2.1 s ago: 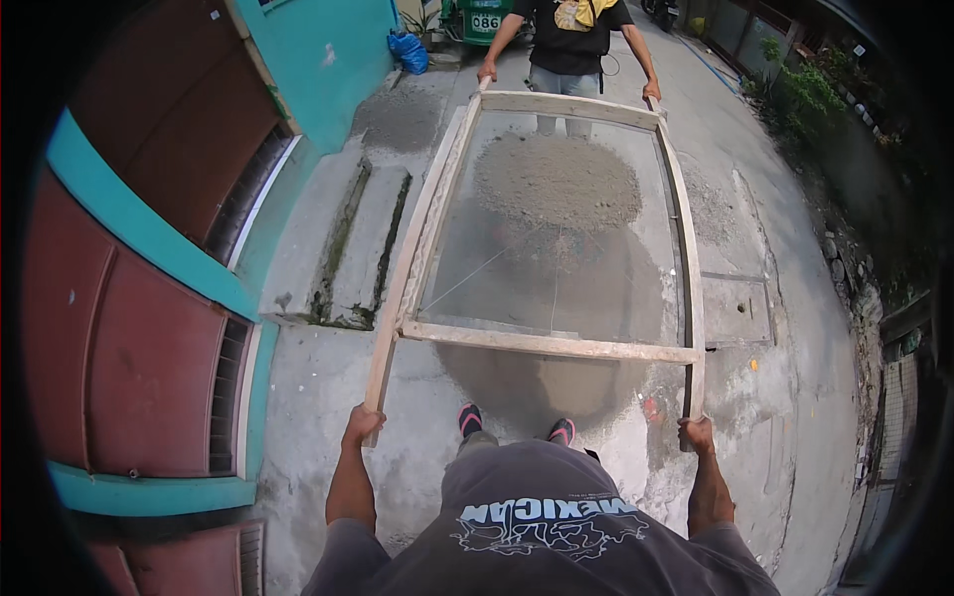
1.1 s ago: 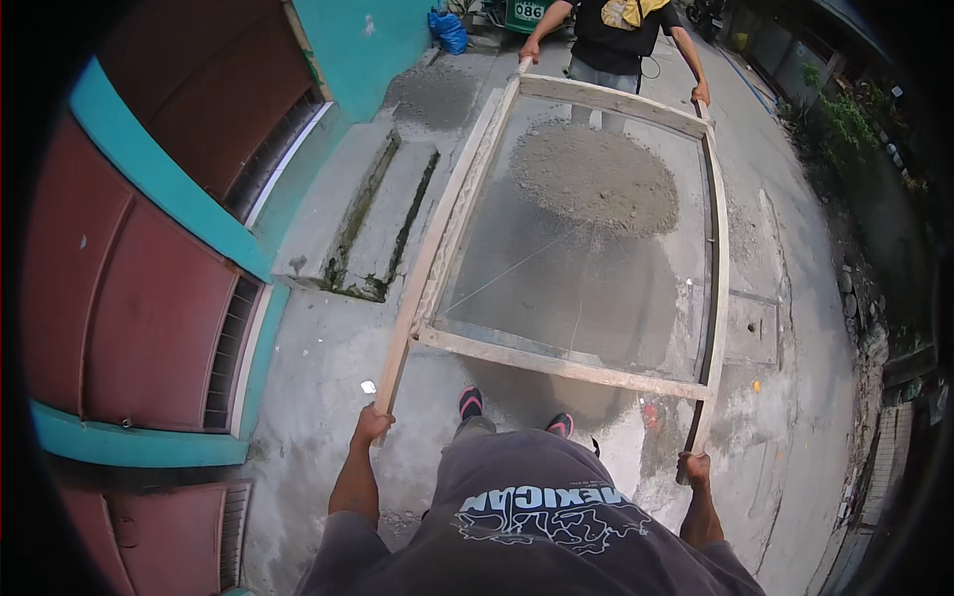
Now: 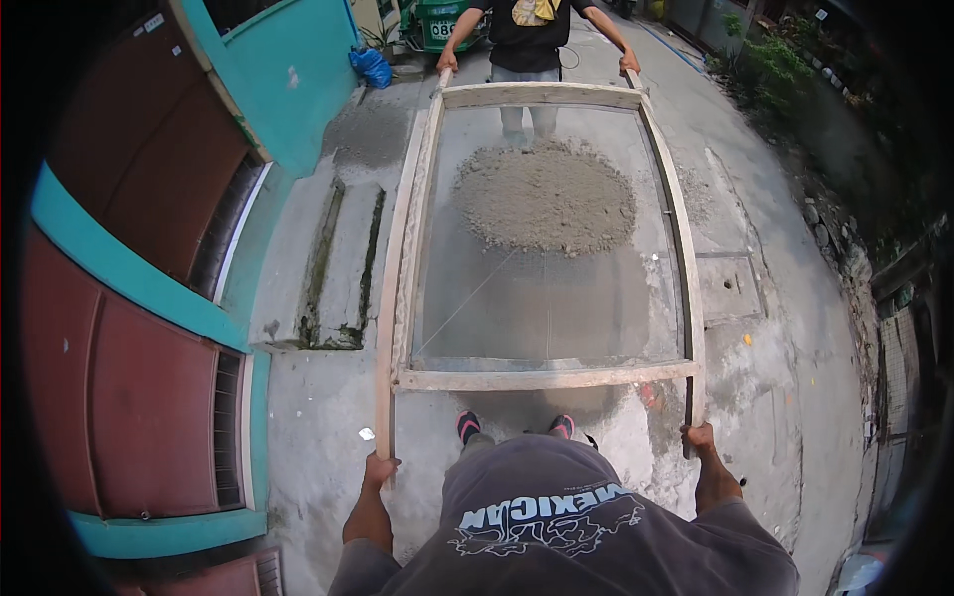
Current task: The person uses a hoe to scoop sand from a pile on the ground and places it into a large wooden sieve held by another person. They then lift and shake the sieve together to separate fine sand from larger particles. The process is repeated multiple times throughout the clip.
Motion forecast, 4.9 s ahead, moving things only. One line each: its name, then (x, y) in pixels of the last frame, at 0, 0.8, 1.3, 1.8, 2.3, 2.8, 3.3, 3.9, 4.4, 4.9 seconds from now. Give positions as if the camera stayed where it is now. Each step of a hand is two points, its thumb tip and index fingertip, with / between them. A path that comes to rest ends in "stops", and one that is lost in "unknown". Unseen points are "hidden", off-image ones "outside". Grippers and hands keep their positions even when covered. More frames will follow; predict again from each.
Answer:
large wooden-framed mesh sieve: (543, 226) (555, 219) (541, 141) (551, 226) (539, 148) (548, 227) (538, 148) (546, 227) (534, 167) (562, 227)
left hand: (395, 457)/(390, 454) (392, 461)/(388, 456) (354, 303)/(348, 305) (402, 471)/(393, 466) (343, 302)/(335, 306) (402, 472)/(395, 470) (350, 312)/(341, 313) (394, 448)/(386, 444) (351, 349)/(341, 350) (397, 440)/(386, 436)
right hand: (684, 428)/(686, 429) (681, 432)/(683, 432) (700, 282)/(703, 286) (684, 438)/(687, 438) (702, 284)/(707, 291) (684, 438)/(687, 436) (698, 285)/(702, 291) (682, 413)/(693, 409) (683, 319)/(700, 316) (685, 410)/(701, 408)

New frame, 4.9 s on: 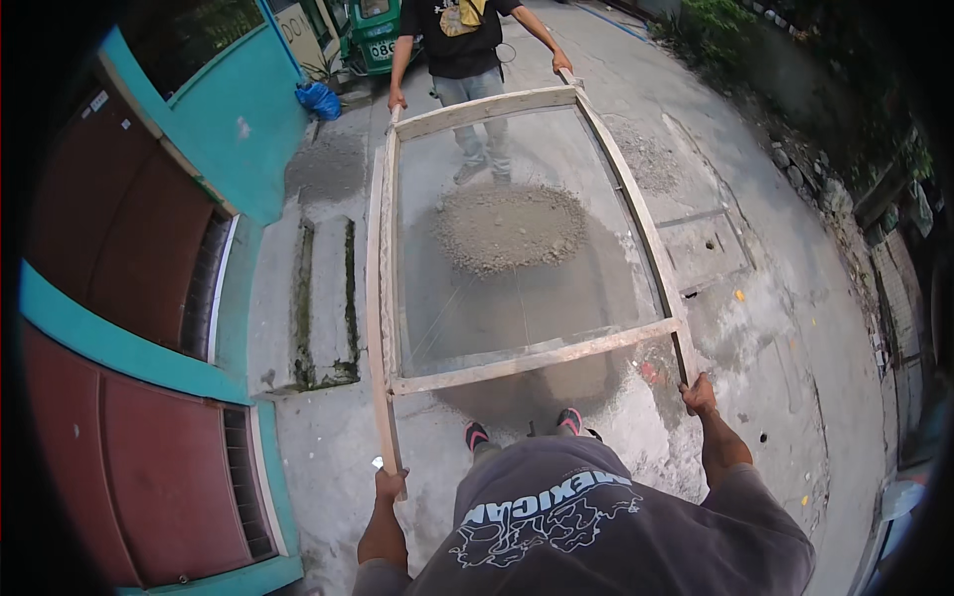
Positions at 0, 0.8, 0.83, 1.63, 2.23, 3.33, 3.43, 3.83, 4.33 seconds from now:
large wooden-framed mesh sieve: (516, 229) (513, 231) (511, 232) (509, 226) (464, 150) (455, 149) (458, 171) (531, 245) (459, 145)
left hand: (404, 470)/(393, 469) (423, 502)/(412, 500) (424, 501)/(413, 499) (410, 485)/(400, 482) (308, 344)/(295, 352) (299, 339)/(286, 347) (323, 371)/(309, 375) (438, 520)/(427, 520) (306, 335)/(291, 346)
right hand: (681, 381)/(697, 375) (692, 405)/(707, 398) (692, 402)/(707, 396) (686, 392)/(698, 386) (646, 238)/(659, 239) (646, 234)/(661, 238) (650, 277)/(666, 274) (710, 426)/(725, 417) (651, 226)/(666, 228)

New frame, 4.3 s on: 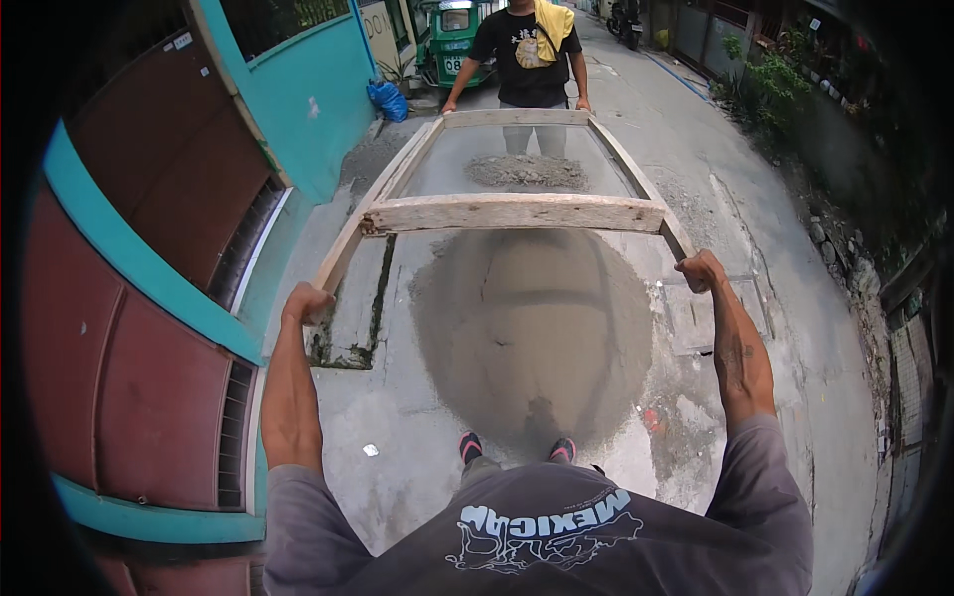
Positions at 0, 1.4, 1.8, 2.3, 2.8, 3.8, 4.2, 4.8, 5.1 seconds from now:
large wooden-framed mesh sieve: (517, 164) (521, 228) (490, 188) (444, 164) (405, 134) (455, 114) (390, 107) (487, 123) (450, 140)
left hand: (339, 303)/(321, 310) (369, 406)/(359, 404) (337, 333)/(329, 331) (297, 281)/(292, 278) (272, 223)/(264, 229) (330, 217)/(329, 229) (282, 195)/(276, 208) (363, 259)/(360, 268) (317, 250)/(308, 256)
right hand: (680, 273)/(693, 279) (654, 401)/(668, 401) (613, 366)/(627, 374) (512, 317)/(529, 325) (445, 264)/(462, 269) (436, 130)/(455, 122) (403, 135)/(419, 127) (538, 163)/(557, 159) (536, 252)/(552, 254)

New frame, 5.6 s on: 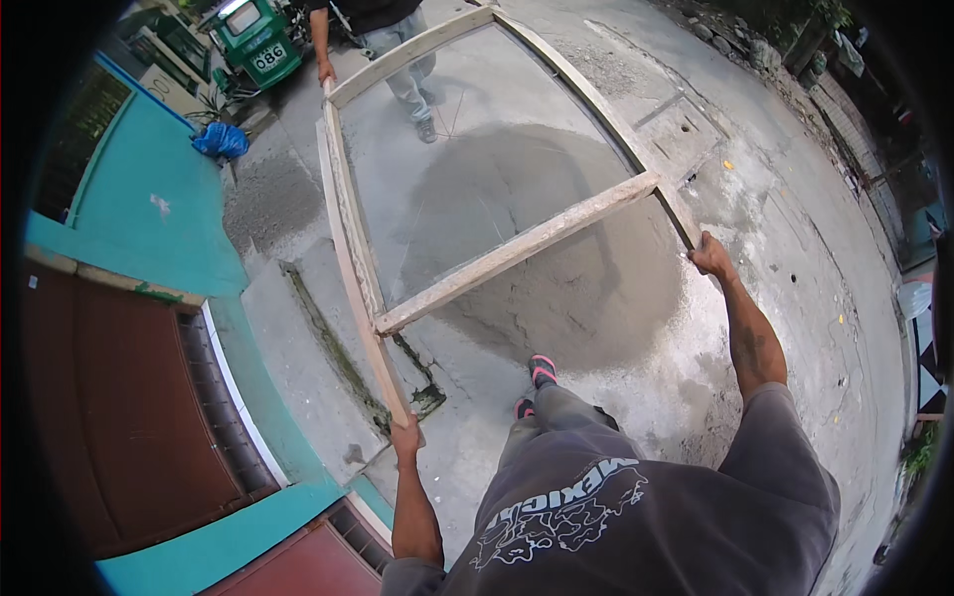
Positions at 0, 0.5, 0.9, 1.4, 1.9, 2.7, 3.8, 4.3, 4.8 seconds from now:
large wooden-framed mesh sieve: (462, 161) (532, 203) (569, 216) (573, 245) (587, 240) (583, 229) stops
shovel with wooden shaft and dark D-grip: hidden hidden hidden hidden hidden (739, 577) (710, 580) outside outside
left hand: (414, 411)/(404, 418) (474, 462)/(461, 467) (532, 462)/(519, 464) (560, 450)/(552, 451) (571, 433)/(563, 436) (535, 395)/(530, 393) (556, 500)/(552, 497) (703, 499)/(697, 497) (718, 555)/(710, 556)
right hand: (694, 254)/(702, 246) (725, 330)/(731, 322) (726, 321)/(728, 315) (715, 305)/(717, 298) (698, 335)/(699, 333) (630, 565)/(628, 562) outside outside outside

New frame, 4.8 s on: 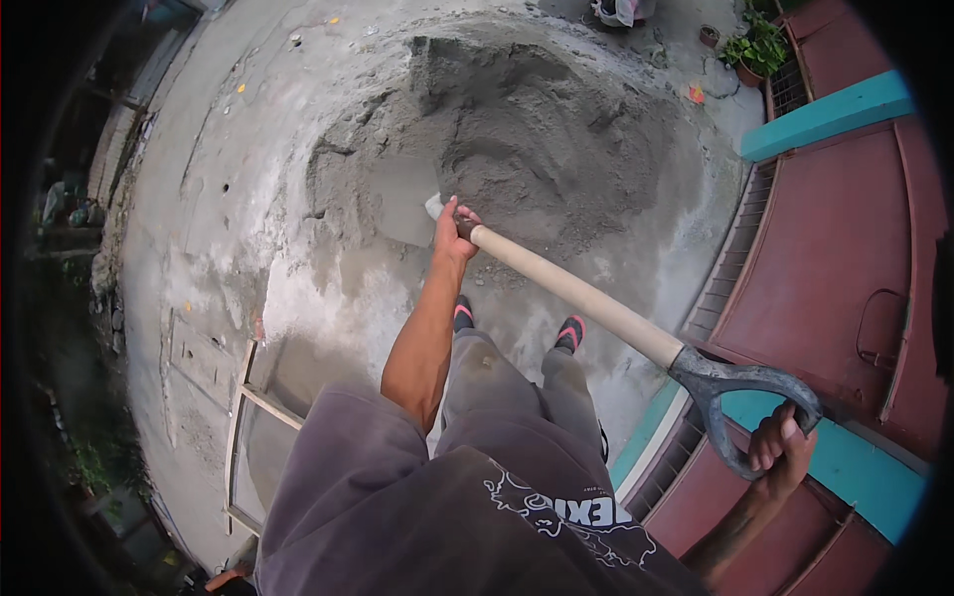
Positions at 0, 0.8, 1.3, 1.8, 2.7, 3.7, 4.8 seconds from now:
shovel with wooden shaft and dark D-grip: (559, 283) (573, 359) (517, 309) (554, 308) (429, 383) (290, 480) (446, 287)
left hand: (457, 198)/(464, 209) (562, 322)/(562, 328) (502, 266)/(502, 268) (525, 271)/(526, 274) (380, 382)/(383, 383) (242, 548)/(234, 552) (316, 467)/(315, 461)
right hand: (789, 426)/(783, 423) (659, 463)/(654, 470) (618, 411)/(616, 416) (693, 394)/(689, 398) (606, 355)/(605, 360) (284, 516)/(282, 496) (412, 274)/(419, 265)

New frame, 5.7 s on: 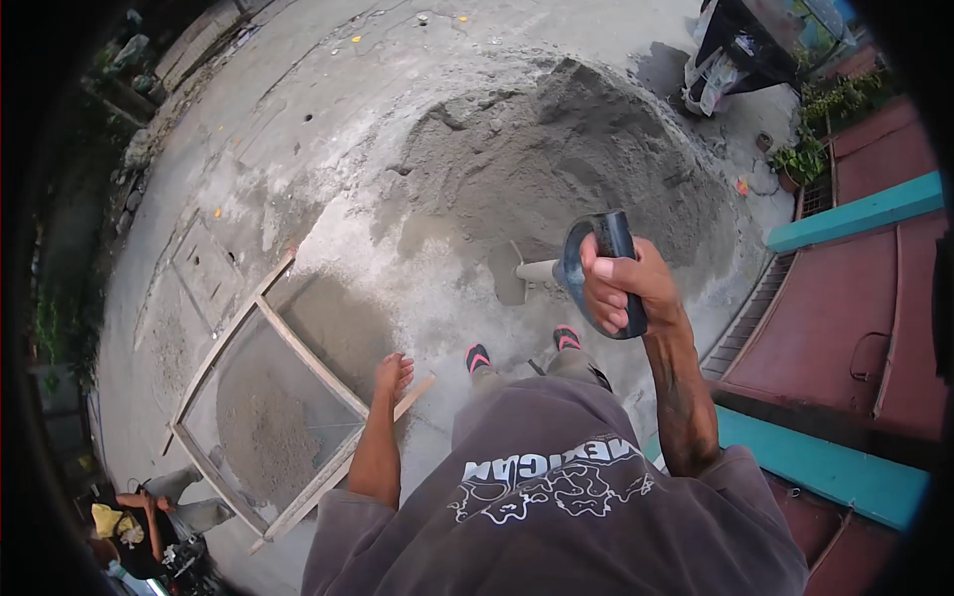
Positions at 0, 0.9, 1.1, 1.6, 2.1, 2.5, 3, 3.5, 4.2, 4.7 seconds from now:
shovel with wooden shaft and dark D-grip: (540, 271) (597, 349) (646, 423) (618, 348) (603, 353) (584, 347) (439, 357) (309, 418) (600, 343) (649, 446)
left hand: (404, 355)/(407, 357) (552, 298)/(551, 306) (645, 391)/(643, 394) (612, 322)/(611, 324) (599, 324)/(598, 325) (565, 311)/(564, 311) (398, 337)/(399, 339) (271, 409)/(280, 403) (587, 307)/(584, 313) (650, 421)/(647, 425)
right hand: (606, 267)/(595, 268) (703, 455)/(701, 461) (714, 543)/(709, 549) (681, 457)/(678, 462) (660, 469)/(658, 473) (684, 449)/(681, 454) (622, 371)/(629, 380) (451, 433)/(451, 427) (677, 468)/(676, 475) (715, 552)/(711, 556)

